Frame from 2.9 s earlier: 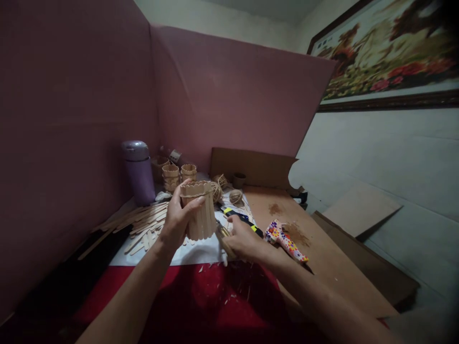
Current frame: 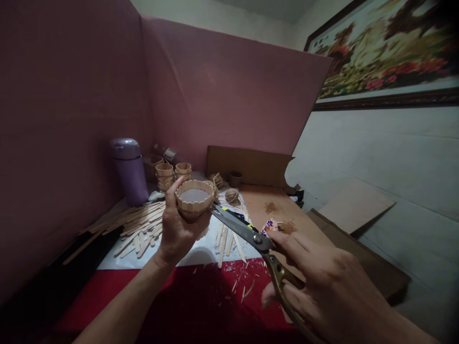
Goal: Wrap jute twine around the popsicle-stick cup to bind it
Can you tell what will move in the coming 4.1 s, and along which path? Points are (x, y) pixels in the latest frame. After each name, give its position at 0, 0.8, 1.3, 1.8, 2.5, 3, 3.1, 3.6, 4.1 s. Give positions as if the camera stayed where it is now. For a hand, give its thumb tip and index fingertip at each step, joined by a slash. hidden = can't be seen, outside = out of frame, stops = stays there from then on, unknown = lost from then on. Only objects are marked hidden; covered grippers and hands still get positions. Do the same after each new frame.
popsicle-stick cup with twine band: (195, 207) (199, 214) (205, 221) (204, 221) (200, 215) (200, 214) (200, 214) (207, 228) (201, 220)
large brass-handled scissors: (263, 245) (266, 247) (265, 242) (265, 241) (265, 240) (265, 240) (265, 239) (275, 220) (223, 239)
left hand: (213, 208)/(187, 178) (212, 210)/(193, 184) (213, 206)/(201, 191) (213, 208)/(199, 191) (215, 210)/(195, 187) (216, 213)/(195, 186) (216, 213)/(195, 187) (215, 210)/(207, 196) (207, 203)/(201, 194)
right hand: (276, 268)/(267, 239) (282, 272)/(272, 246) (294, 269)/(283, 257) unknown

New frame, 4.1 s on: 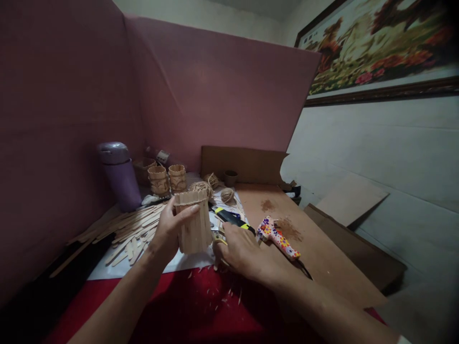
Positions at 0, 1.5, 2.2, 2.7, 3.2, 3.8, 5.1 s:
popsicle-stick cup with twine band: (194, 223) (201, 245) (202, 245) (202, 243) (200, 243) (205, 242) (207, 221)
large brass-handled scissors: (219, 241) (233, 246) stops
left hand: (200, 205)/(194, 196) (218, 234)/(217, 226) (218, 234)/(218, 225) (216, 231)/(217, 222) (216, 230)/(213, 223) (218, 232)/(218, 219) (215, 225)/(200, 193)
right hand: (224, 242)/(224, 239) (220, 230)/(229, 239) (225, 230)/(231, 237) (225, 220)/(224, 230) (223, 227)/(219, 229) (240, 208)/(236, 210) (224, 221)/(222, 223)

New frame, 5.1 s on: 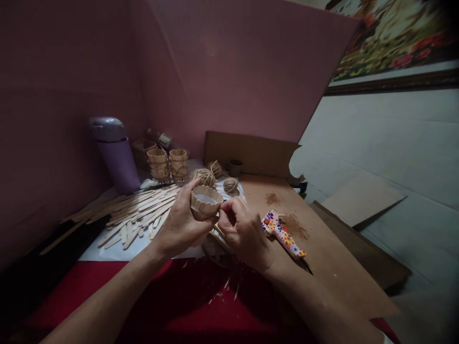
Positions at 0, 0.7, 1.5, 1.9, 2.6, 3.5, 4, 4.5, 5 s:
popsicle-stick cup with twine band: (205, 210) (205, 207) (199, 217) (201, 221) (203, 206) (202, 221) stops
left hand: (213, 215)/(200, 179) (213, 212)/(199, 177) (210, 206)/(199, 180) (213, 210)/(202, 182) (213, 214)/(198, 173) (208, 207)/(200, 180) (213, 209)/(203, 183) (216, 215)/(202, 181) (217, 216)/(201, 181)
right hand: (223, 211)/(220, 214) (222, 213)/(219, 214) (238, 195)/(243, 200) (227, 204)/(223, 208) (222, 212)/(218, 215) (239, 191)/(238, 195) (221, 211)/(218, 212) (220, 212)/(217, 212) (217, 210)/(216, 204)

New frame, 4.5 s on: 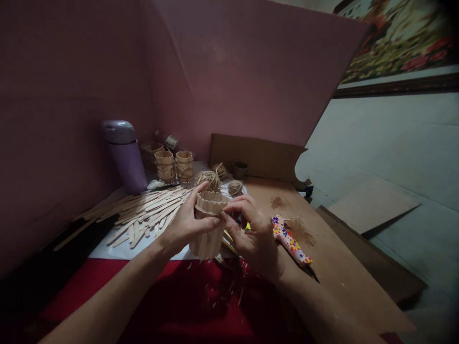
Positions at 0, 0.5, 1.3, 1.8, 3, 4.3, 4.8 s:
popsicle-stick cup with twine band: (208, 226) (208, 224) (206, 209) (209, 205) (219, 206) stops
bunch of loose popsicle sticks: (129, 209) (129, 209) (129, 209) (129, 209) (129, 209) (141, 214) (138, 213)
left hand: (221, 218)/(208, 184) (223, 219)/(207, 183) (216, 212)/(208, 186) (220, 219)/(213, 187) (211, 192)/(210, 183) (170, 196)/(153, 202) (138, 202)/(137, 201)
right hand: (225, 215)/(223, 215) (223, 213)/(222, 207) (229, 207)/(230, 192) (207, 230)/(215, 200) (211, 227)/(222, 212) (212, 226)/(223, 206) (212, 228)/(222, 207)

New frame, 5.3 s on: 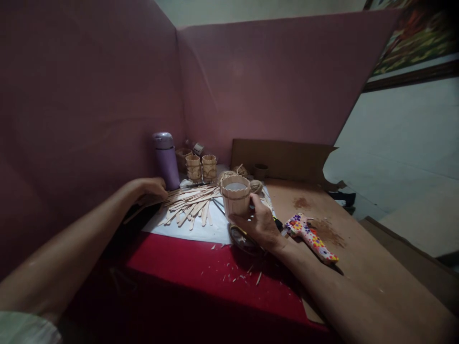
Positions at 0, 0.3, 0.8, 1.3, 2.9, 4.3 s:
bunch of loose popsicle sticks: (171, 201) (172, 200) (173, 200) (179, 199) hidden (189, 198)
left hand: (164, 198)/(164, 197) (162, 201)/(166, 200) (172, 199)/(171, 196) (183, 197)/(181, 192) unknown

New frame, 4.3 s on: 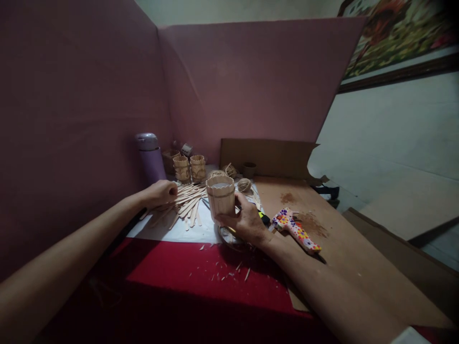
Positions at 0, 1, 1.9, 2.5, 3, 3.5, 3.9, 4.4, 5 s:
left hand: (176, 198)/(174, 198) (224, 191)/(225, 185) (217, 187)/(222, 181) (222, 193)/(224, 181) (223, 194)/(226, 181) (219, 194)/(223, 180) (217, 191)/(220, 181) (217, 190)/(221, 184) (214, 182)/(226, 181)
right hand: (216, 217)/(224, 199) (218, 211)/(224, 199) (217, 212)/(226, 201) (215, 213)/(231, 195) (216, 213)/(231, 194) (218, 211)/(234, 189) (217, 213)/(229, 190) (216, 210)/(225, 192) (221, 205)/(223, 194)

